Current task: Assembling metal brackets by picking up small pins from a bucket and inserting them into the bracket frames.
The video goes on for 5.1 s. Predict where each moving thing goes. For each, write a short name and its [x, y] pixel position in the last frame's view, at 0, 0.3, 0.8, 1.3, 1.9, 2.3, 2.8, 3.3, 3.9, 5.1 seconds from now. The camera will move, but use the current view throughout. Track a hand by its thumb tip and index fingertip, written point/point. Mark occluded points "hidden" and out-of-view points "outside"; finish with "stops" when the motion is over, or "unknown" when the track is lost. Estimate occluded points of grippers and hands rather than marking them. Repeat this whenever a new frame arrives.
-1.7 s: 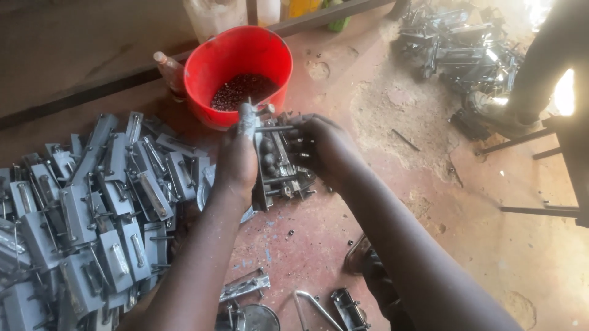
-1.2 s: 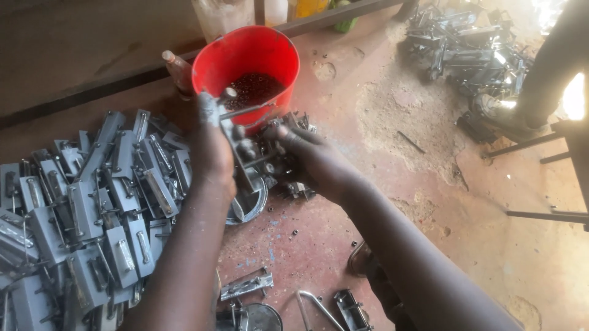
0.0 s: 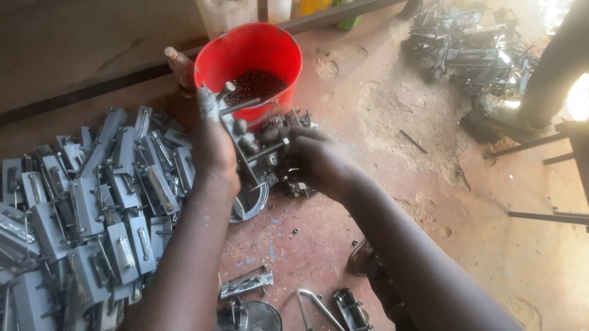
dark metal bracket with long bolts: [239, 149] [244, 150] [245, 156] [240, 155] [239, 157] [241, 155] [255, 159] [272, 147] [275, 145] [278, 146]
left hand: [202, 93]/[231, 101] [214, 93]/[234, 105] [208, 112]/[217, 123] [209, 117]/[213, 120] [209, 109]/[216, 114] [211, 112]/[216, 121] [238, 100]/[256, 126] [283, 119]/[272, 128] [293, 118]/[273, 118] [295, 120]/[274, 120]
right hand: [282, 142]/[268, 138] [279, 146]/[267, 138] [282, 129]/[279, 136] [257, 148]/[264, 141] [260, 156]/[253, 148] [261, 146]/[258, 148] [307, 123]/[304, 122] [296, 118]/[298, 110] [298, 126]/[293, 119] [299, 130]/[293, 119]

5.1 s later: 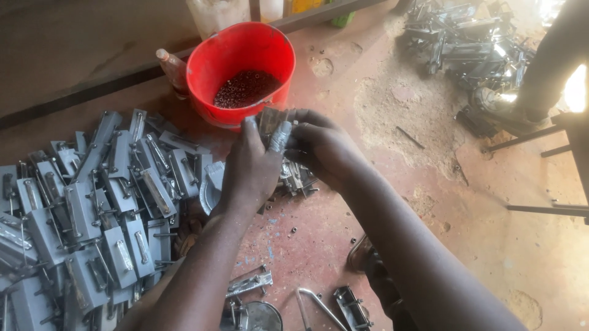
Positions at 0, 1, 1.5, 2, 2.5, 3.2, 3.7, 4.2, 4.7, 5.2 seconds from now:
dark metal bracket with long bolts: [271, 147] [236, 130] [244, 149] [315, 206] [326, 185] stops
silver-painted metal bracket: [248, 282] [248, 282] [248, 282] [248, 282] [248, 282] hidden hidden hidden hidden [278, 135]
left hand: [286, 120]/[266, 121] [250, 109]/[228, 109] [246, 103]/[227, 118] [300, 169]/[292, 167] [255, 131]/[257, 145] [209, 144]/[209, 147] [250, 143]/[247, 149] [278, 153]/[267, 146] [282, 149]/[274, 145] [318, 123]/[281, 129]
right hand: [291, 130]/[285, 119] [298, 142]/[293, 147] [261, 132]/[266, 127] [298, 206]/[302, 204] [262, 261]/[266, 262] [273, 226]/[272, 212] [305, 236]/[305, 219] [275, 225]/[275, 216] [298, 219]/[297, 216] [281, 163]/[286, 143]

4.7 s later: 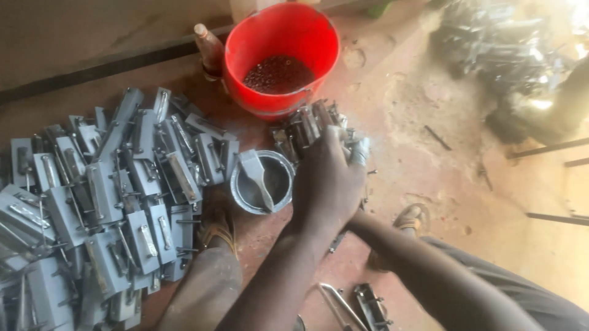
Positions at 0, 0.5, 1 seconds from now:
silver-painted metal bracket: hidden [386, 128] [303, 80]
left hand: [361, 142]/[344, 137] [421, 116]/[348, 120] [232, 48]/[267, 53]
right hand: [329, 213]/[327, 210] [355, 157]/[352, 135] [374, 115]/[361, 113]

